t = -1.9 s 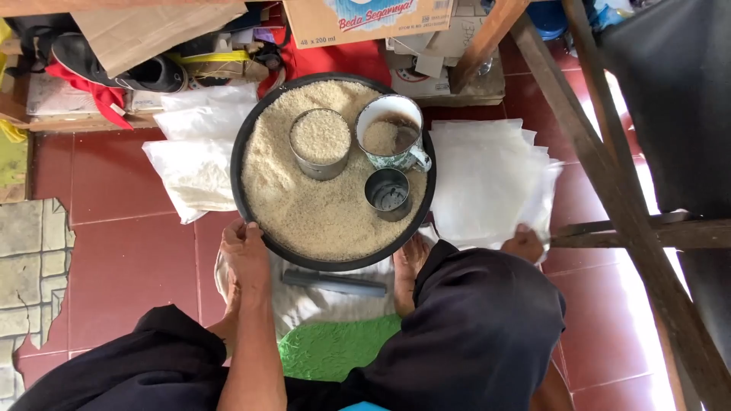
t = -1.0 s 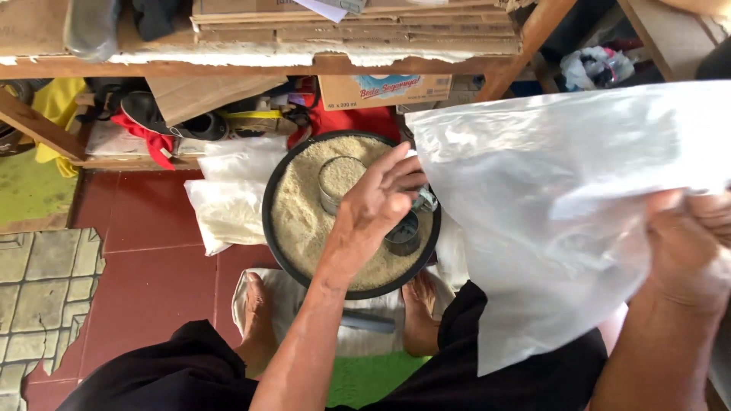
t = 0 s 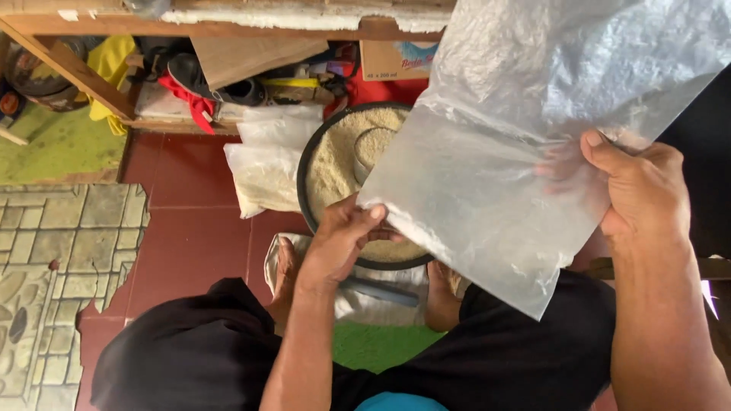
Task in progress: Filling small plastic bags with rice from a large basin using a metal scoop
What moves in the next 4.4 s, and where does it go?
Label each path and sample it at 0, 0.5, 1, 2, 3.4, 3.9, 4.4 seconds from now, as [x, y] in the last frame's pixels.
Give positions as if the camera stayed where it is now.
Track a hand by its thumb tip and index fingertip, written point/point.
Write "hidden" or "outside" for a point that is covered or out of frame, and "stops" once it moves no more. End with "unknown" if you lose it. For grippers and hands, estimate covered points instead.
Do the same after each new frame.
clear plastic bag: [525, 143] [572, 158] [512, 174] [505, 191] hidden hidden [512, 114]
left hand: [386, 207]/[367, 229] [439, 178]/[433, 185] [492, 169]/[477, 195] [492, 215]/[458, 166] [334, 119]/[327, 100] [362, 132]/[357, 105] [348, 107]/[346, 95]
right hand: [581, 135]/[579, 150] [618, 171]/[624, 167] [507, 218]/[533, 189] [586, 202]/[568, 201] unknown

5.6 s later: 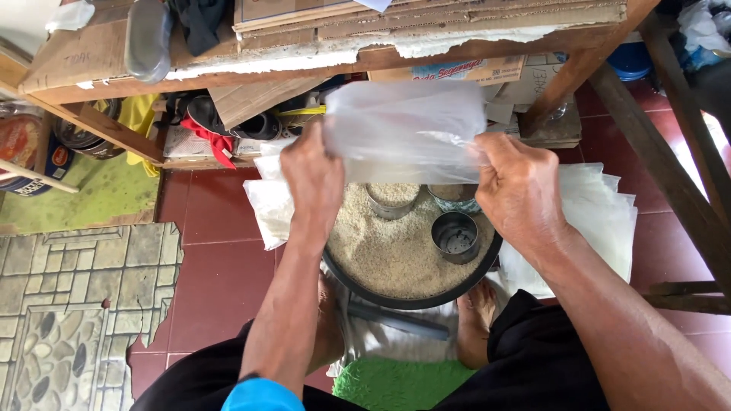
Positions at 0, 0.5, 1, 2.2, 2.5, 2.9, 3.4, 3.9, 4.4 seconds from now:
clear plastic bag: [405, 131] [385, 153] [386, 134] [392, 145] [393, 158] [398, 161] [388, 152] [403, 157] [403, 192]
large metal measuring cup: [392, 196] [392, 196] [392, 196] [392, 196] [392, 196] [392, 196] [385, 191] [448, 194] [444, 223]
left hand: [329, 134]/[336, 140] [351, 194]/[345, 180] [340, 158]/[347, 151] [356, 188]/[356, 189] [350, 196]/[350, 183] [352, 188]/[362, 193] [355, 182]/[366, 181] [426, 217]/[390, 167] [446, 236]/[380, 229]
right hand: [482, 148]/[476, 150] [446, 154]/[450, 152] [434, 142]/[433, 138] [417, 187]/[405, 189] [421, 193]/[418, 189] [379, 226]/[410, 190] [368, 217]/[415, 171] [452, 228]/[454, 156] [449, 227]/[439, 181]

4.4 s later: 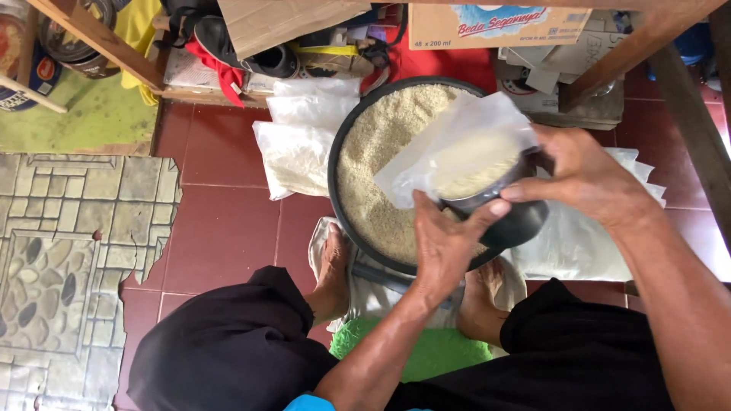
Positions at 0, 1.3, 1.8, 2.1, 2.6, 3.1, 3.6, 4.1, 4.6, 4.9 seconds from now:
clear plastic bag: [451, 148] [424, 136] [424, 125] [430, 129] [428, 128] [428, 129] [423, 124] [423, 123] [417, 141] [416, 137]
large metal measuring cup: [493, 188] [463, 169] [470, 152] [484, 148] [490, 130] [494, 123] [491, 120] [491, 120] [473, 115] [480, 109]
left hand: [505, 203]/[412, 189] [453, 154]/[437, 145] [464, 138]/[440, 125] [486, 156]/[438, 133] [434, 156]/[433, 147] [464, 175]/[475, 175] [427, 162]/[458, 166] [420, 147]/[395, 146] [405, 144]/[413, 134] [394, 126]/[401, 128]
right hand: [503, 193]/[491, 142] [456, 160]/[471, 124] [474, 146]/[510, 148] [468, 127]/[511, 143] [475, 112]/[510, 120] [463, 112]/[485, 118] [460, 108]/[483, 112] [451, 114]/[498, 112] [436, 111]/[481, 113] [448, 109]/[489, 102]

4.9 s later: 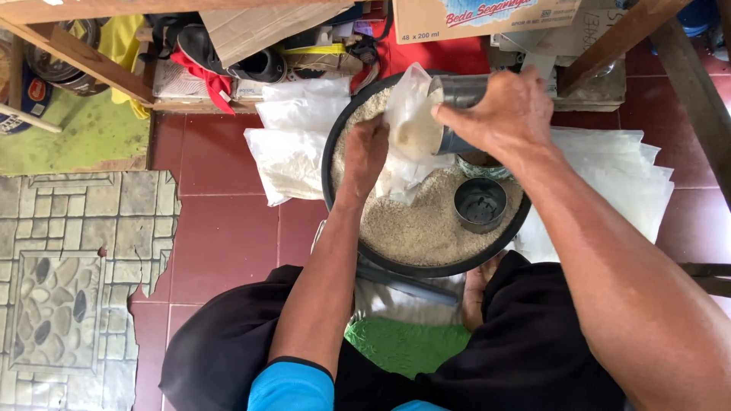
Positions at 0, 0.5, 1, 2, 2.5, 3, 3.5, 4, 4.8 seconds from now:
large metal measuring cup: [471, 112] [472, 108] [477, 100] [477, 86] [468, 82] [465, 77] [470, 72] [466, 73] [456, 74]
left hand: [385, 130]/[393, 132] [380, 136]/[390, 117] [379, 132]/[380, 104] [373, 161]/[384, 114] [369, 160]/[383, 110] [369, 163]/[380, 109] [364, 163]/[377, 107] [366, 162]/[377, 108] [365, 134]/[392, 85]
right hand: [438, 112]/[481, 102] [448, 108]/[471, 106] [450, 105]/[492, 104] [440, 108]/[501, 78] [432, 105]/[491, 69] [430, 102]/[494, 58] [432, 101]/[499, 58] [428, 101]/[493, 54] [423, 108]/[484, 61]

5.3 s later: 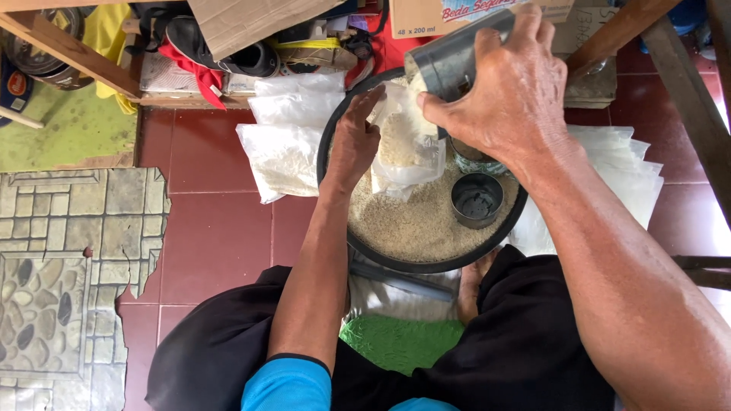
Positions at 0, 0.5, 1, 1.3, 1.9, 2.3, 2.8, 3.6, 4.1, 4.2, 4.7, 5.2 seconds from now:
large metal measuring cup: [459, 64] [465, 63] [468, 61] [460, 60] [459, 61] [465, 53] [462, 53] [463, 53] [451, 52] [450, 53] [448, 48] [448, 43]
left hand: [365, 130]/[386, 86] [376, 136]/[373, 100] [370, 126]/[384, 88] [365, 140]/[379, 95] stops
right hand: [423, 98]/[487, 48] [427, 97]/[490, 52] [428, 97]/[492, 51] [423, 98]/[488, 47] [423, 96]/[488, 41] [421, 92]/[486, 31] [419, 94]/[486, 22] [423, 97]/[492, 21] [415, 101]/[481, 21] [416, 100]/[482, 19] [417, 102]/[486, 31] [409, 105]/[480, 24]

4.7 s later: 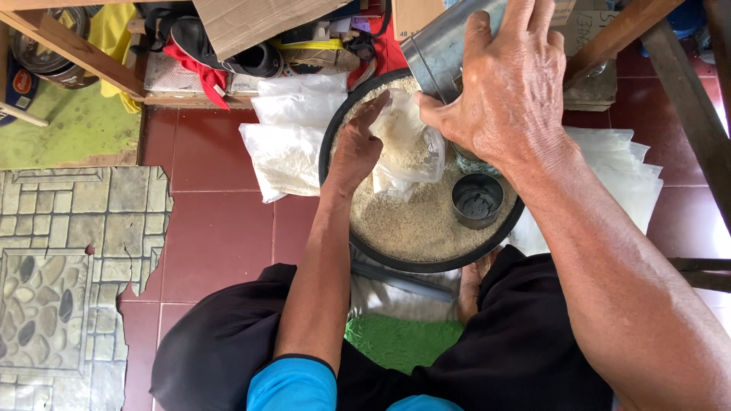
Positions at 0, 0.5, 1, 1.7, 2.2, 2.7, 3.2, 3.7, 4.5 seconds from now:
large metal measuring cup: [452, 48] [453, 43] [440, 53] [549, 53] [629, 161] [567, 207] [551, 206] stops
right hand: [421, 102]/[489, 32] [413, 105]/[484, 26] [406, 120]/[466, 39] [515, 74]/[569, 54] [658, 176]/[645, 170] [580, 219]/[574, 216] [545, 173]/[550, 170] [433, 143]/[426, 147] [436, 147]/[431, 148]

